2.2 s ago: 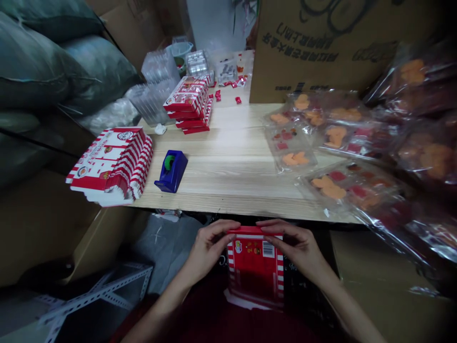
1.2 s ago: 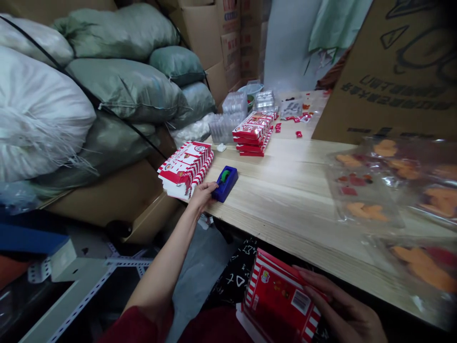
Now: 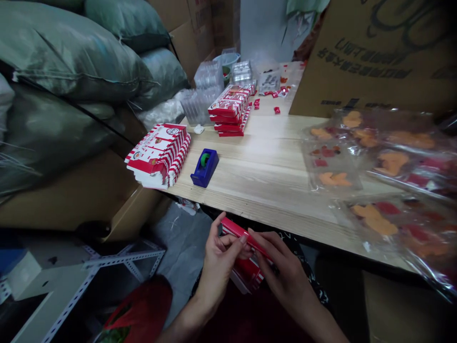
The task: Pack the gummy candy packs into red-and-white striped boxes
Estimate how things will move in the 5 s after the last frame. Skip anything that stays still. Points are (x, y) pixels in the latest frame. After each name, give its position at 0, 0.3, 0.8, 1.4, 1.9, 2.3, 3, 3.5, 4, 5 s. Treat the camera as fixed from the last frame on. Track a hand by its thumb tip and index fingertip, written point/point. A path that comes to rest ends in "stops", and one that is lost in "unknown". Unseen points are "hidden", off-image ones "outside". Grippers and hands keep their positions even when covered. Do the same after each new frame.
red-and-white striped candy box: (245, 257) (246, 258) (247, 270) (249, 264) (252, 269) (254, 275) (258, 271) (266, 269) (270, 275) (260, 264)
left hand: (247, 234)/(226, 213) (245, 234)/(230, 210) (237, 233)/(241, 224) (254, 236)/(253, 219) (258, 225)/(256, 210) (250, 221)/(256, 221) (254, 232)/(254, 219) (255, 240)/(261, 230) (263, 248)/(268, 239) (249, 232)/(250, 208)
right hand: (260, 254)/(246, 234) (267, 244)/(253, 230) (272, 243)/(260, 234) (281, 236)/(273, 224) (281, 228)/(273, 222) (279, 231)/(269, 227) (278, 235)/(267, 226) (278, 240)/(270, 229) (262, 234)/(253, 230) (282, 240)/(272, 227)

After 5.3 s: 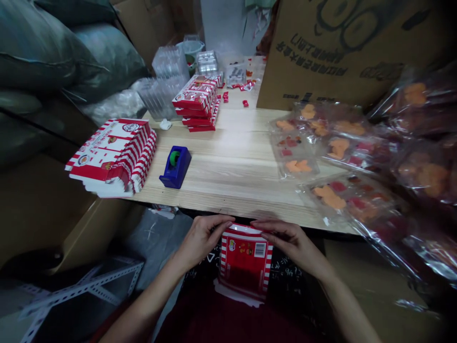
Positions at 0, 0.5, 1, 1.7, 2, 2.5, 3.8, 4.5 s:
red-and-white striped candy box: (244, 264) (245, 264) (244, 266) (246, 266) (247, 264) (244, 231) (244, 181) (244, 181)
clear gummy candy pack: (293, 155) (293, 155) (293, 155) (293, 155) (293, 155) (293, 155) (300, 143) (208, 243)
left hand: (230, 222)/(238, 219) (231, 227)/(236, 222) (228, 234)/(236, 228) (235, 229)/(237, 220) (238, 230)/(239, 223) (241, 208)/(240, 186) (303, 127)/(278, 115) (190, 231)/(194, 221)
right hand: (262, 233)/(253, 225) (260, 235)/(250, 226) (258, 235)/(250, 230) (257, 241)/(249, 233) (254, 226)/(251, 216) (272, 200)/(266, 193) (310, 178)/(308, 172) (242, 258)/(225, 241)

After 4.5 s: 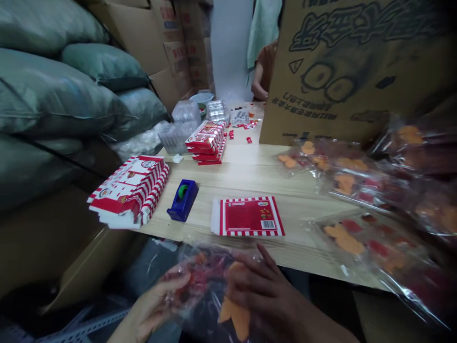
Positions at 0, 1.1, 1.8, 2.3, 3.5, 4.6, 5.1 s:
red-and-white striped candy box: (248, 216) (258, 237) (261, 242) (258, 242) (264, 241) (264, 238) (259, 242)
clear gummy candy pack: (211, 291) (182, 244) (197, 236) (186, 232) (202, 240) (213, 233) (215, 232)
left hand: (192, 275)/(197, 262) (173, 234)/(170, 215) (185, 223)/(179, 208) (175, 233)/(166, 218) (197, 236)/(201, 215) (212, 224)/(210, 216) (218, 224)/(218, 215)
right hand: (247, 316)/(227, 294) (258, 260)/(240, 213) (261, 268)/(242, 219) (255, 266)/(244, 219) (259, 262)/(247, 216) (258, 258)/(248, 216) (250, 261)/(245, 219)

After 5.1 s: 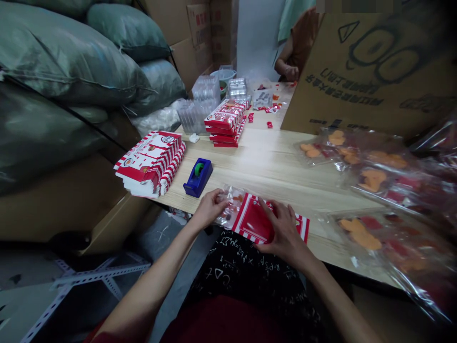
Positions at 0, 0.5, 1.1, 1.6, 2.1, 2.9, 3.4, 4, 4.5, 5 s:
red-and-white striped candy box: (270, 223) (253, 263) (252, 287) (253, 285) (258, 281) (257, 282) (256, 284) (255, 282) (258, 294) (259, 298)
clear gummy candy pack: (230, 207) (240, 215) (258, 245) (254, 251) (257, 260) (258, 258) (258, 256) hidden hidden hidden
left hand: (232, 202)/(232, 195) (236, 212)/(240, 208) (253, 247)/(258, 253) (240, 251)/(244, 241) (227, 236)/(237, 232) (246, 247)/(249, 249) (246, 253)/(251, 243) (239, 240)/(247, 237) (252, 256)/(255, 252) (253, 254)/(260, 250)
right hand: (258, 239)/(259, 200) (251, 258)/(278, 220) (270, 246)/(262, 234) (267, 262)/(261, 256) (273, 273)/(268, 269) (278, 260)/(273, 249) (275, 257)/(268, 248) (277, 255)/(267, 243) (274, 264)/(271, 259) (273, 258)/(268, 256)

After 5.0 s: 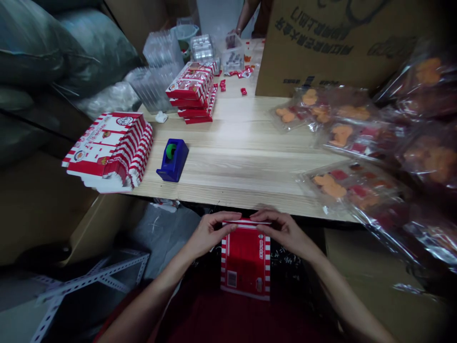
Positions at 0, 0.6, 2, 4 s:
red-and-white striped candy box: (246, 260) (246, 257) (246, 259) (236, 264)
left hand: (237, 224)/(243, 219) (240, 219)/(245, 215) (233, 240)/(245, 224) (160, 175)/(158, 183)
right hand: (255, 223)/(250, 223) (255, 219)/(250, 216) (269, 240)/(252, 224) (252, 232)/(242, 227)

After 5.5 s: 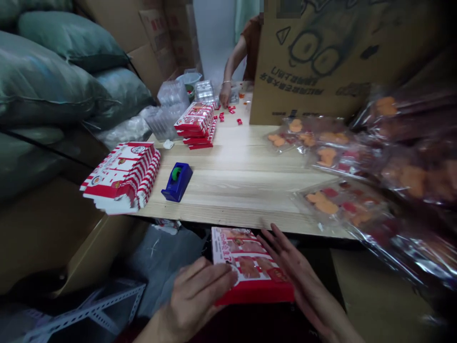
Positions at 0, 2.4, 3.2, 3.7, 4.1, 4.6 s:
red-and-white striped candy box: (248, 266) (225, 137) stops
red-and-white striped candy box: (119, 171) (139, 156) (247, 265) (237, 253) (241, 252) (236, 237)
left hand: (226, 300)/(239, 274) (118, 187)/(131, 182) (234, 237)/(228, 229) (234, 238)/(241, 240) (237, 225)/(239, 221) (247, 253)/(233, 229)
right hand: (285, 249)/(276, 223) (263, 219)/(256, 206) (256, 250)/(244, 243) (247, 256)/(253, 221) (238, 273)/(254, 225) (227, 279)/(255, 232)

